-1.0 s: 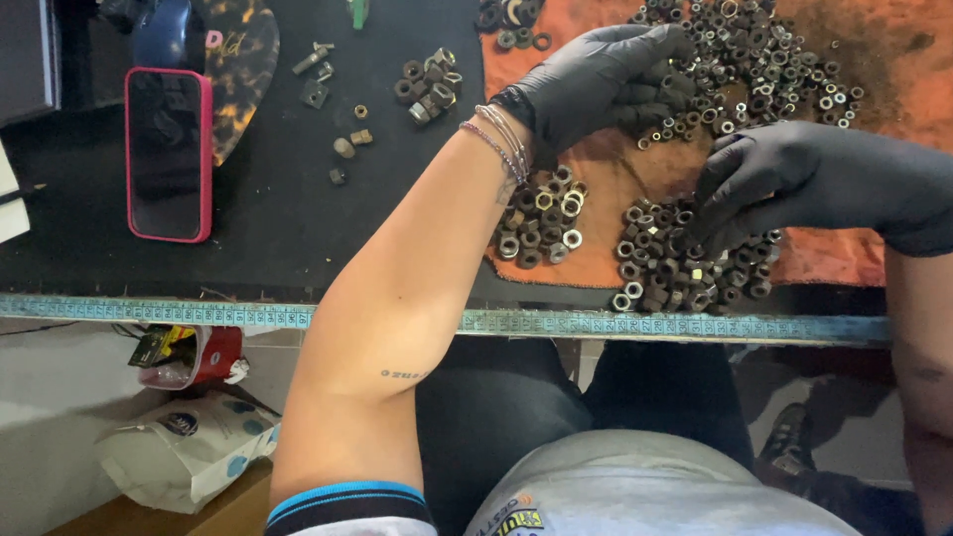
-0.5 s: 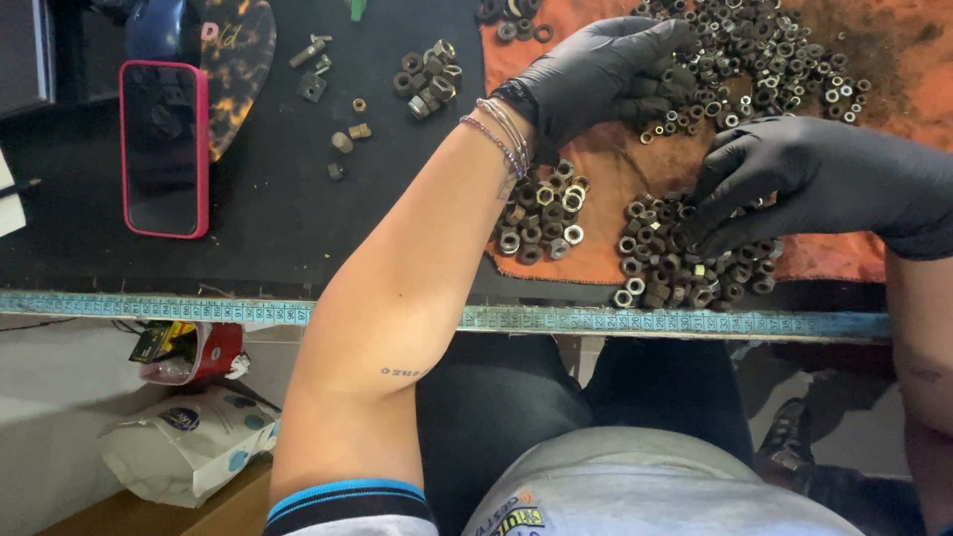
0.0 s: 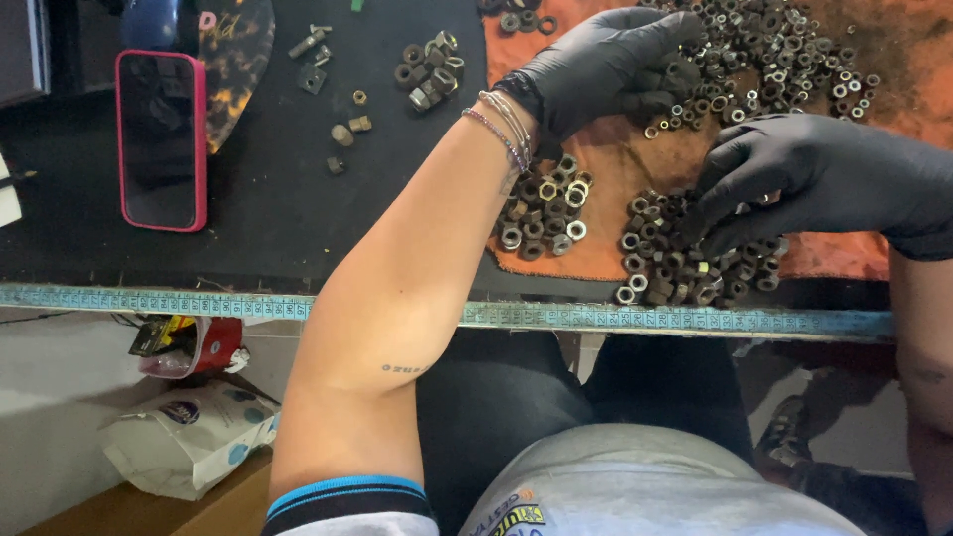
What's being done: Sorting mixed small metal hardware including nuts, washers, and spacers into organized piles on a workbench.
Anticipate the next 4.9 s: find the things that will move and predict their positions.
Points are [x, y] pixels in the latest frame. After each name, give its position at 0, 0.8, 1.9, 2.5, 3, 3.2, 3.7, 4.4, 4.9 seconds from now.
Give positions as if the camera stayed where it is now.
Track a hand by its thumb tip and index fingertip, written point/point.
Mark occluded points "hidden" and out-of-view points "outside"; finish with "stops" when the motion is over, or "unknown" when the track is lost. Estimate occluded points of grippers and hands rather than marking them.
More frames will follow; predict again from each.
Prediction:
small metal hex nut: hidden hidden hidden [767, 115] [750, 152] hidden hidden hidden hidden
small metal nut: hidden hidden hidden hidden hidden hidden [883, 86] [883, 86] [875, 104]
left hand: [691, 24]/[705, 38] [698, 33]/[709, 43] [694, 79]/[715, 55] [730, 145]/[779, 91] [708, 181]/[771, 112] [717, 129]/[762, 78] [711, 53]/[724, 30] [701, 47]/[713, 27] [699, 51]/[714, 27]
right hand: [720, 250]/[690, 238] [774, 188]/[754, 173] outside [800, 209]/[821, 185] [747, 174]/[758, 168] [947, 192]/[949, 182] outside [875, 125]/[873, 103] [861, 140]/[864, 102]

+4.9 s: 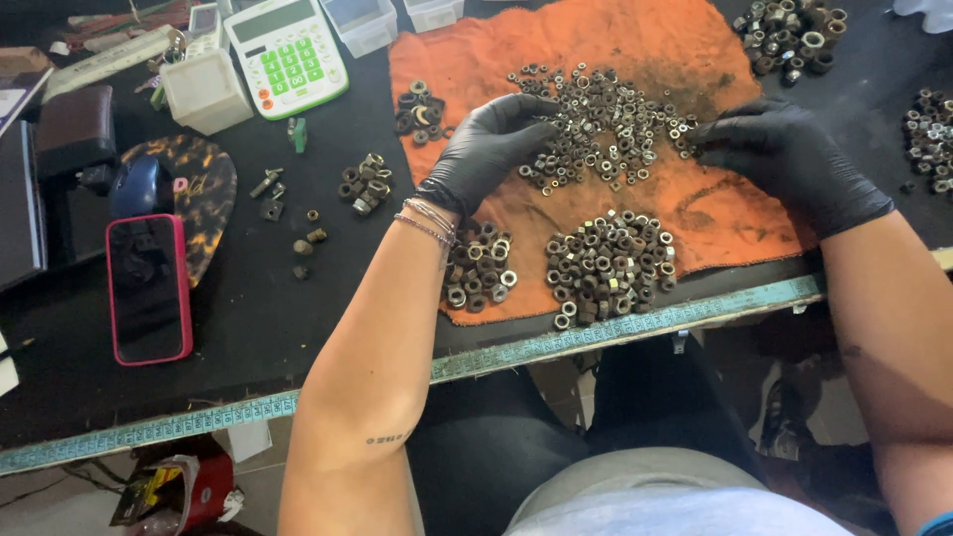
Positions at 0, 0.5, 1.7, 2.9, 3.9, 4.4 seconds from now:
right hand: [701, 162]/[692, 136] [691, 151]/[691, 140] [847, 136]/[862, 137] [880, 139]/[888, 122] [676, 149]/[669, 138] [892, 160]/[907, 152]

